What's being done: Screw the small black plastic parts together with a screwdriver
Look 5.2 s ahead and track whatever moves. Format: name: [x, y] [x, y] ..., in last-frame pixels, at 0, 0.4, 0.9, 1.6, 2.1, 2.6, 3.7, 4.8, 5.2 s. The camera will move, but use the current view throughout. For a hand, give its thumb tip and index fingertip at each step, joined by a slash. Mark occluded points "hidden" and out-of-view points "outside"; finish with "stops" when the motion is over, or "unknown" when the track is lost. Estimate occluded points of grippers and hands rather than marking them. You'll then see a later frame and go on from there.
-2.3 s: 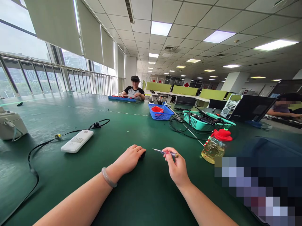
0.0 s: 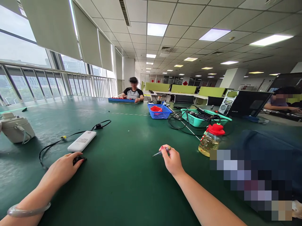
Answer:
small clear-handled screwdriver: [162, 151] [162, 151] [161, 152] [160, 156] [158, 157] [156, 164] [152, 172] [165, 151] [163, 147]
black plastic housing: [79, 160] [78, 160] [102, 161] [148, 155] stops
left hand: [82, 157]/[82, 155] [82, 156]/[81, 156] [104, 163]/[107, 156] [149, 158]/[152, 151] [149, 161]/[150, 150] [149, 159]/[148, 153] [147, 159]/[149, 153] [148, 161]/[149, 148] [148, 161]/[150, 153]
right hand: [162, 146]/[160, 153] [162, 147]/[159, 153] [161, 147]/[159, 154] [159, 153]/[157, 157] [157, 156]/[156, 160] [155, 163]/[153, 166] [147, 172]/[151, 176] [162, 144]/[163, 152] [162, 144]/[161, 146]

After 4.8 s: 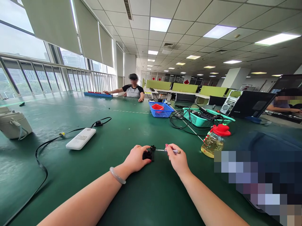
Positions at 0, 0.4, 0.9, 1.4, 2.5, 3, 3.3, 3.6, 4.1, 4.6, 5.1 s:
small clear-handled screwdriver: [168, 151] [166, 147] [164, 152] [164, 153] [171, 147] [164, 149] [164, 151] [166, 149] [162, 153] [170, 149] [169, 150]
black plastic housing: [148, 156] [148, 156] [149, 156] [149, 156] [150, 155] [149, 157] [149, 157] [142, 151] hidden hidden hidden
small black plastic insert with metal contacts: [153, 148] [153, 148] [153, 148] [153, 148] [153, 148] [153, 148] [153, 148] [153, 148] [148, 153] [123, 151] [97, 149]
left hand: [150, 161]/[151, 147] [150, 160]/[152, 152] [150, 161]/[152, 152] [151, 162]/[152, 151] [149, 152]/[153, 145] [148, 151]/[148, 148] [152, 161]/[154, 156] [143, 153]/[144, 151] [150, 153]/[147, 145] [153, 166]/[153, 162] [93, 159]/[95, 156]
right hand: [165, 144]/[166, 152] [165, 144]/[163, 145] [163, 150]/[163, 153] [163, 151]/[163, 156] [171, 144]/[168, 148] [163, 147]/[162, 149] [162, 148]/[161, 151] [165, 146]/[163, 150] [161, 150]/[160, 154] [170, 145]/[168, 149] [169, 147]/[166, 150]

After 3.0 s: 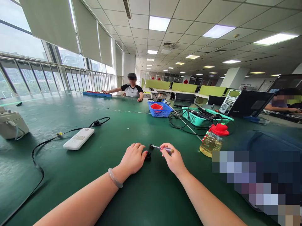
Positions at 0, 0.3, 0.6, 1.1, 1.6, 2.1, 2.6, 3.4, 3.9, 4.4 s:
black plastic housing: [148, 156] [148, 156] [141, 151] hidden hidden hidden [71, 155] [74, 154] stops
small black plastic insert with metal contacts: [151, 147] [151, 147] [151, 147] [146, 152] [121, 151] [95, 149] [69, 147] [71, 150] [65, 153] [58, 156]
left hand: [146, 151]/[147, 148] [151, 160]/[153, 155] [142, 153]/[143, 150] [148, 153]/[146, 145] [151, 165]/[151, 162] [91, 158]/[93, 156] [69, 145]/[74, 141] [66, 148]/[72, 145] [64, 151]/[73, 144] [58, 157]/[59, 151]
right hand: [161, 147]/[161, 149] [160, 148]/[160, 151] [163, 146]/[162, 150] [160, 149]/[158, 153] [169, 145]/[166, 149] [167, 146]/[165, 150] [166, 146]/[164, 151] [165, 147]/[163, 151] stops

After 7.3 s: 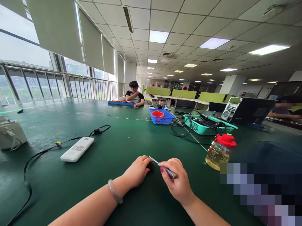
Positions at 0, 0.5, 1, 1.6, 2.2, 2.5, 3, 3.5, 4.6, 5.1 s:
small clear-handled screwdriver: [163, 168] [161, 181] [156, 184] [155, 187] [156, 187] [163, 173] [163, 173] [162, 176] [160, 184] [158, 185]
right hand: [163, 168]/[159, 167] [159, 179]/[158, 183] [153, 183]/[153, 187] [150, 187]/[151, 190] [151, 186]/[152, 191] [160, 169]/[159, 178] [160, 169]/[160, 178] [159, 172]/[160, 179] [155, 180]/[156, 187] [154, 181]/[155, 187]

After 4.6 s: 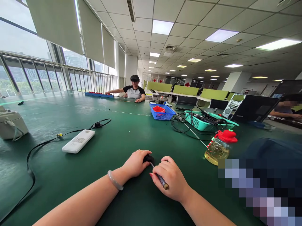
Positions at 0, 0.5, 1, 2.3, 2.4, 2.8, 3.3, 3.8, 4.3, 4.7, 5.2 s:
small clear-handled screwdriver: [159, 176] [157, 177] [157, 177] [157, 178] [158, 177] [160, 171] [168, 156] [167, 158] [167, 158] [167, 159] [164, 164]
right hand: [154, 172]/[155, 178] [153, 173]/[154, 179] [152, 174]/[154, 180] [153, 173]/[153, 179] [152, 173]/[154, 179] [155, 169]/[156, 175] [162, 156]/[163, 157] [165, 153]/[163, 158] [166, 150]/[164, 158] [166, 154]/[163, 161] [162, 161]/[160, 168]

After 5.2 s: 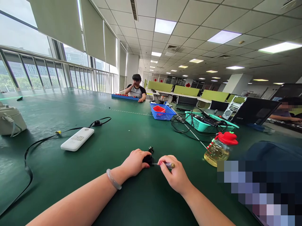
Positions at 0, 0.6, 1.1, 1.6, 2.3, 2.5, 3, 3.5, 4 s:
small clear-handled screwdriver: [164, 164] [159, 167] [161, 163] [162, 161] [173, 153] [173, 152] [163, 154] [165, 156] [170, 154]
black plastic housing: [148, 160] [149, 161] [147, 159] [148, 160] [147, 158] [147, 158] [147, 159] [142, 156] [144, 157]
small black plastic insert with metal contacts: [151, 150] [151, 150] [151, 150] [151, 150] [151, 150] [151, 150] [151, 150] [145, 153] hidden
left hand: [149, 166]/[151, 155] [150, 166]/[151, 155] [149, 165]/[151, 155] [150, 164]/[152, 155] [141, 152]/[147, 146] [137, 153]/[143, 150] [150, 163]/[153, 157] [148, 158]/[145, 149] [147, 157]/[147, 156]
right hand: [162, 161]/[160, 168] [157, 164]/[156, 171] [159, 160]/[157, 166] [159, 158]/[157, 163] [177, 148]/[172, 150] [171, 148]/[170, 151] [162, 155]/[160, 152] [167, 152]/[163, 155] [175, 147]/[170, 152]

